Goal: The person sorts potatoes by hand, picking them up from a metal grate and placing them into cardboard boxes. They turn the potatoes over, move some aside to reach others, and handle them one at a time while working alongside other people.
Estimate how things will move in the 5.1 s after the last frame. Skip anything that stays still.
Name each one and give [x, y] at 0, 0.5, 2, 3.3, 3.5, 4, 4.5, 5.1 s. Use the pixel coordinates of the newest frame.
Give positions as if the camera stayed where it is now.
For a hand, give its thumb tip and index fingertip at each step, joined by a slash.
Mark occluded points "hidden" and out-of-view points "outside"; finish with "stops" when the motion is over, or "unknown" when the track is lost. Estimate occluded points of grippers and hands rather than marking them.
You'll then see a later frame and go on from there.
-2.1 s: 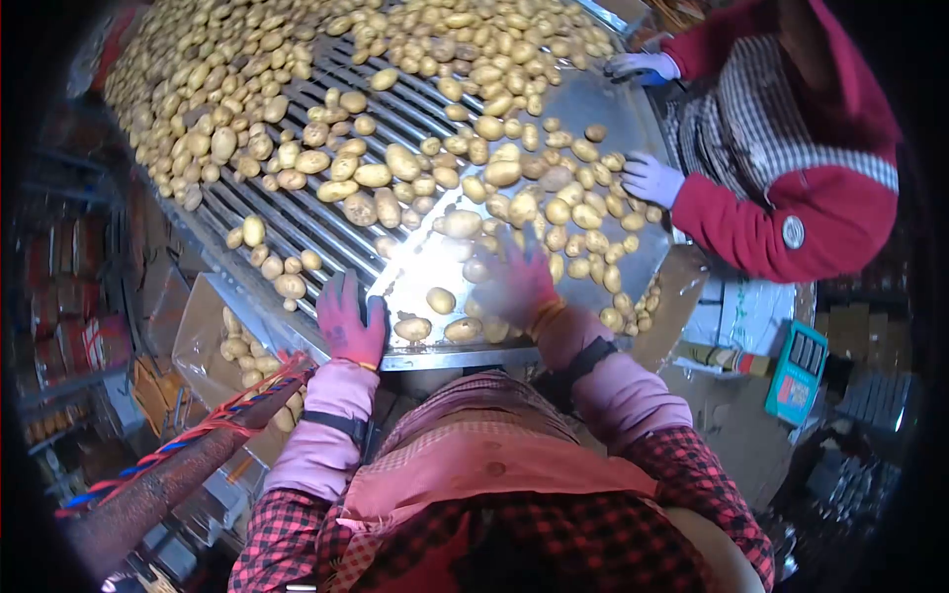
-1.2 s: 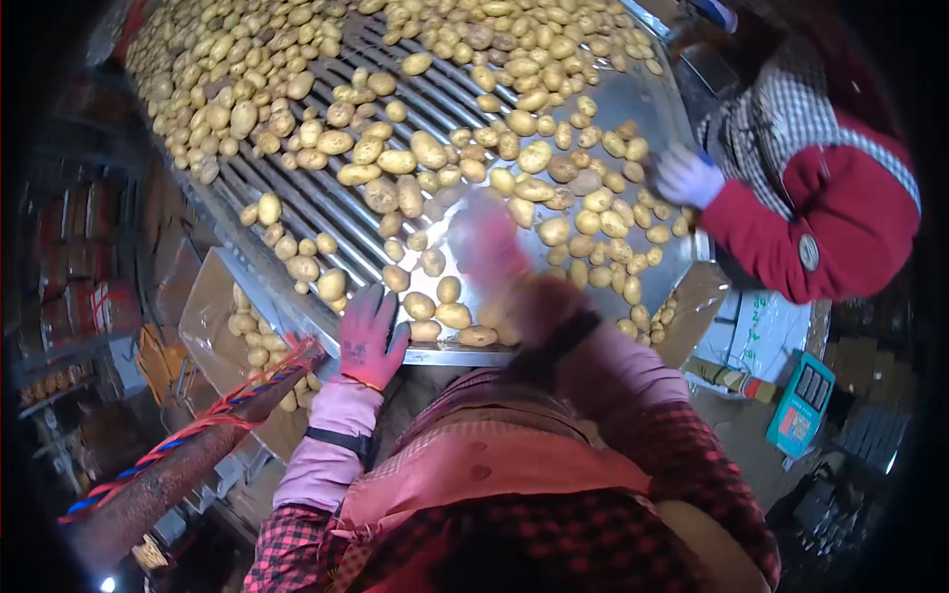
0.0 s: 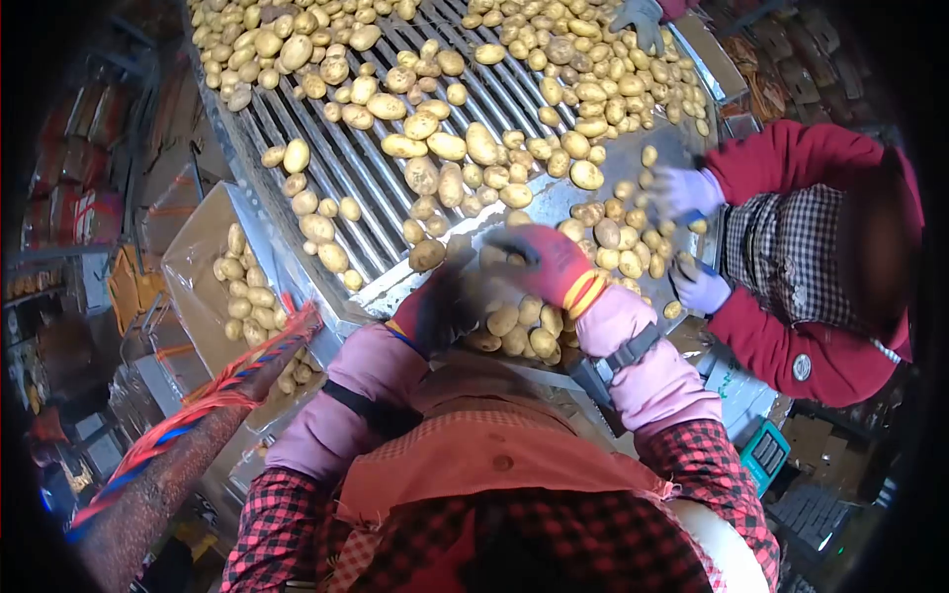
handful of small potatoes: hidden [441, 306] [417, 307] [359, 381] [332, 392] [285, 434] [251, 488] hidden
oval yellow potato: hidden hidden hidden [570, 333] [566, 313] [402, 372] [173, 396] hidden
left hand: [452, 264]/[480, 261] [445, 298]/[461, 281] [406, 278]/[445, 274] [345, 362]/[371, 338] [316, 372]/[346, 348] [247, 423]/[274, 394] [243, 481]/[239, 466] [295, 444]/[300, 424]
right hand: [514, 245]/[510, 218] [502, 161]/[501, 135] [576, 325]/[572, 314] [581, 327]/[575, 308] [572, 302]/[560, 282] [426, 346]/[385, 333] [172, 395]/[177, 399] [442, 424]/[432, 399]

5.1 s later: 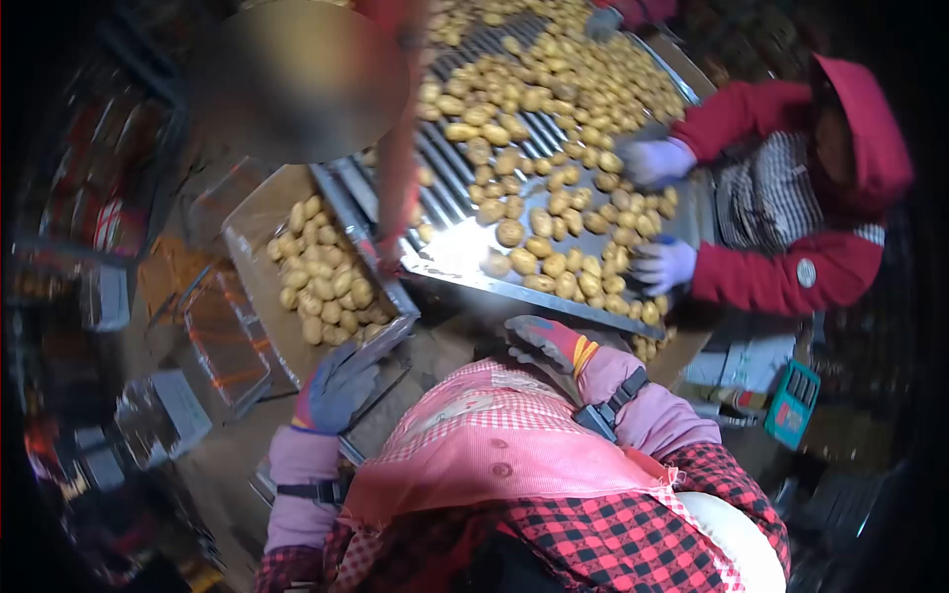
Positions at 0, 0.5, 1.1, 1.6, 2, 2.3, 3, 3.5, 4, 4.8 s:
handful of small yellow potatoes: hidden hidden hidden [481, 250] [454, 246] [451, 285] [439, 311] [433, 318] [435, 286] [380, 329]
left hand: [362, 381]/[369, 362] [537, 245]/[515, 218] [505, 230]/[511, 221] [498, 247]/[505, 236] [488, 239]/[487, 224] [476, 286]/[477, 275] [459, 318]/[454, 298] [455, 306]/[452, 290] [419, 269]/[443, 262] [361, 316]/[373, 321]
right hand: [517, 344]/[503, 329] [580, 272]/[587, 244] [519, 185]/[514, 166] [490, 200]/[471, 187] [441, 186]/[429, 156] [426, 197]/[415, 176] [402, 188]/[394, 181] [404, 194]/[394, 187] [437, 239]/[429, 215] [372, 154]/[367, 149]

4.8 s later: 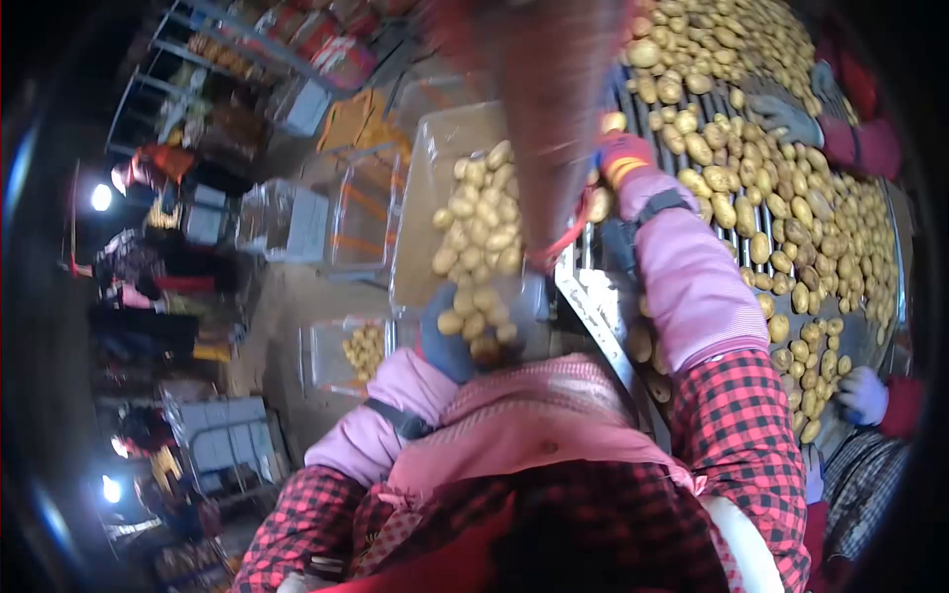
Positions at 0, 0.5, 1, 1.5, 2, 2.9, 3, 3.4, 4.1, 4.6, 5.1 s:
handful of small yellow potatoes: [477, 319] [383, 306] hidden hidden hidden hidden hidden hidden hidden hidden hidden
oval yellow potato: [612, 125] [563, 339] hidden hidden hidden hidden hidden hidden hidden hidden hidden
blemished yellow potato: hidden hidden hidden hidden [669, 365] [670, 397] [658, 404] [638, 402] hidden hidden hidden
left hand: [471, 295]/[478, 307] [373, 281]/[382, 297] [315, 341]/[341, 332] [568, 309]/[587, 300] [671, 309]/[676, 312] [713, 371]/[688, 417] [703, 377]/[673, 428] [676, 383]/[650, 422] [675, 415]/[665, 440] [713, 289]/[716, 315] [690, 305]/[694, 311]
right hand: [596, 146]/[596, 138] [574, 311]/[549, 324] [483, 311]/[470, 305] [645, 470]/[654, 448] [747, 404]/[764, 397] [647, 406]/[682, 388] [640, 410]/[674, 392] [629, 409]/[653, 394] [653, 414]/[661, 401] [687, 480]/[704, 465] [744, 363]/[773, 351]

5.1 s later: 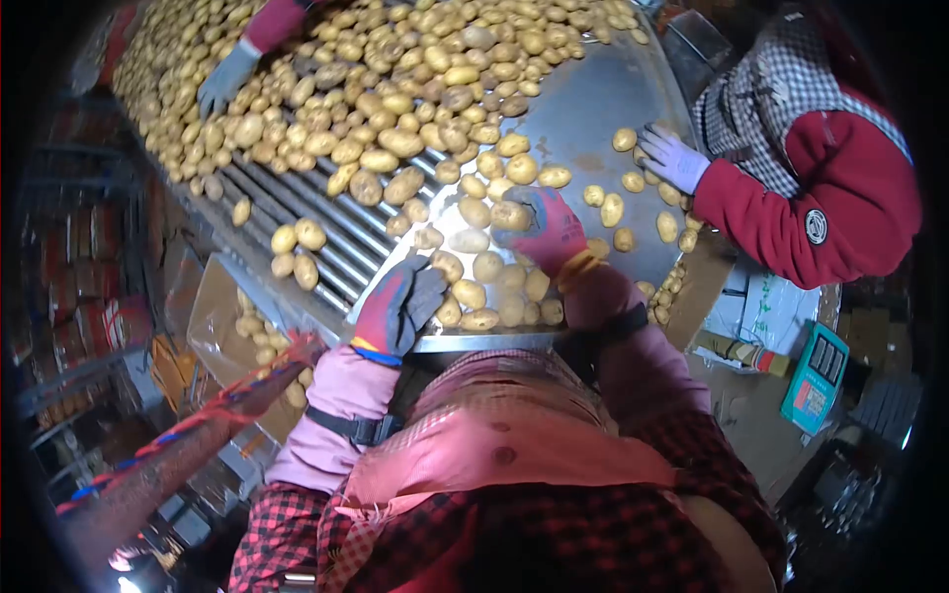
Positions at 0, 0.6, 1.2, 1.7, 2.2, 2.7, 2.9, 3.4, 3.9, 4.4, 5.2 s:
large tan potato: [510, 216] [413, 346] [373, 339] hidden hidden hidden hidden hidden hidden hidden hidden
round potato with dark spot: hidden hidden hidden hidden [547, 202] [507, 246] [405, 372] [258, 479] hidden hidden hidden
left hand: [401, 271]/[421, 259] [390, 332]/[397, 316] [357, 340]/[363, 316] [380, 298]/[392, 285] [386, 319]/[403, 303] [386, 375]/[388, 341] [389, 423]/[362, 389] [274, 477]/[240, 459] [300, 470]/[284, 447] [406, 321]/[388, 283] [368, 291]/[351, 262]
right hand: [501, 238]/[520, 194] [417, 377]/[403, 319] [454, 387]/[447, 349] [583, 228]/[589, 200] [549, 218]/[559, 178] [517, 252]/[503, 231] [428, 368]/[391, 354] [266, 503]/[237, 456] [349, 438]/[326, 416] [504, 375]/[502, 341] [527, 203]/[518, 174]

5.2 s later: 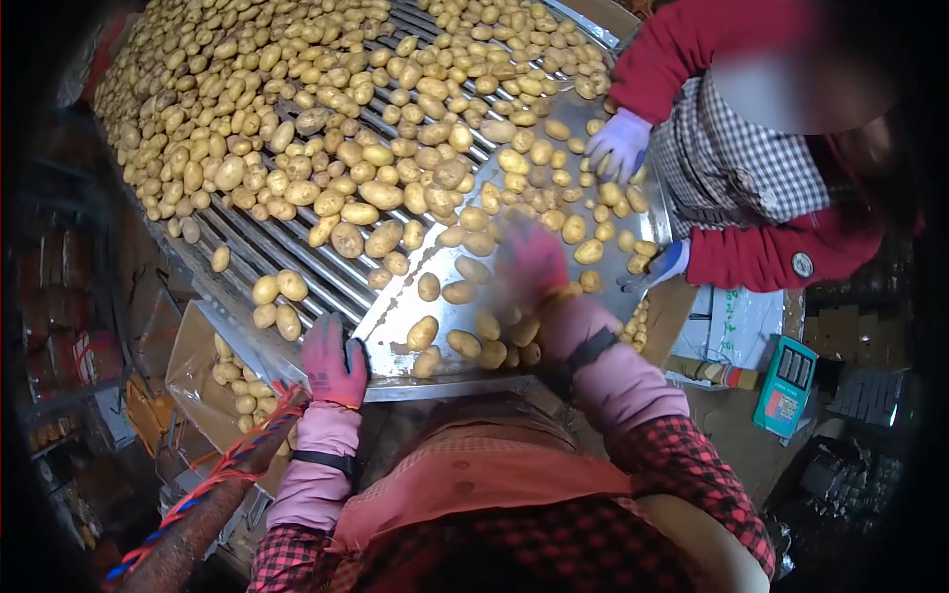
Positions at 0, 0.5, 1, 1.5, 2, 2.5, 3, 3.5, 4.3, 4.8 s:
round yellow potato: hidden hidden hidden hidden [393, 132] [396, 216] [377, 419] [303, 513] hidden hidden
small yellow potato: hidden hidden hidden hidden hidden hidden [438, 351] [337, 497] hidden hidden
left hand: [354, 345]/[336, 316] [351, 346]/[336, 320] [351, 342]/[337, 318] [348, 343]/[335, 320] [349, 345]/[339, 325] [351, 348]/[339, 326] [396, 429]/[377, 393] [299, 519]/[292, 501] [217, 467]/[201, 452] [417, 385]/[418, 354]
right hand: [504, 256]/[495, 228] [502, 169]/[497, 149] [382, 281]/[365, 256] [410, 154]/[403, 133] [395, 148]/[389, 116] [392, 232]/[393, 217] [459, 316]/[419, 331] [319, 478]/[319, 486] [422, 426]/[406, 421] [484, 391]/[487, 355]

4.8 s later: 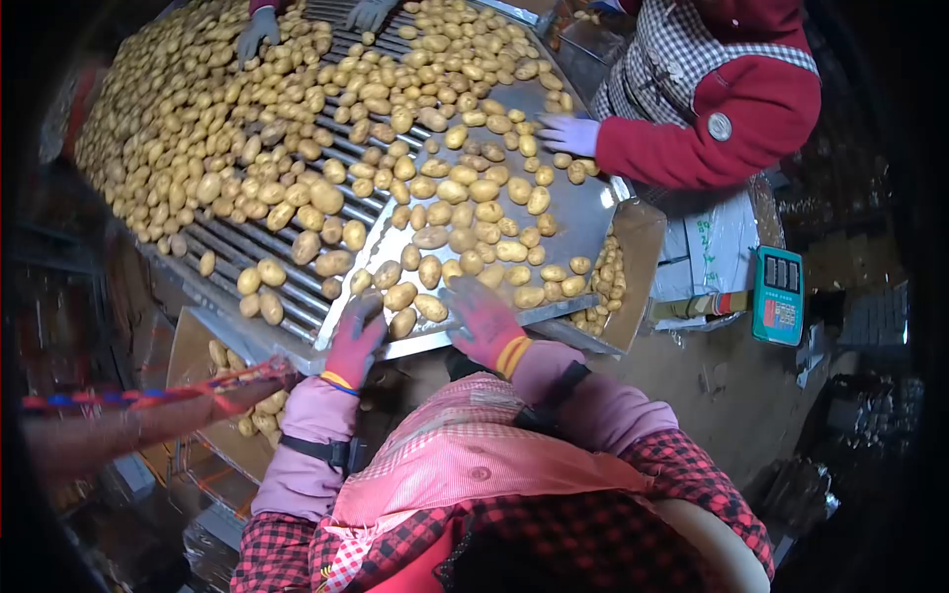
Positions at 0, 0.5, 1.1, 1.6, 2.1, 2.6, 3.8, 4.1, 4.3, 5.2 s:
few small potatoes: hidden hidden hidden hidden [369, 321] [357, 352] hidden hidden hidden hidden
left hand: [387, 330]/[384, 300] [380, 314]/[398, 320] [367, 315]/[390, 319] [367, 319]/[389, 317] [373, 317]/[365, 290] [335, 338]/[355, 317] [296, 448]/[314, 431] [365, 328]/[365, 309] [365, 305]/[381, 301] [340, 356]/[359, 340]
right hand: [453, 329]/[449, 292] [462, 292]/[450, 260] [422, 158]/[424, 141] [389, 165]/[385, 154] [404, 220]/[387, 218] [378, 258]/[369, 242] [412, 385]/[402, 377] [480, 367]/[465, 357] [502, 329]/[491, 321] [306, 215]/[328, 175]

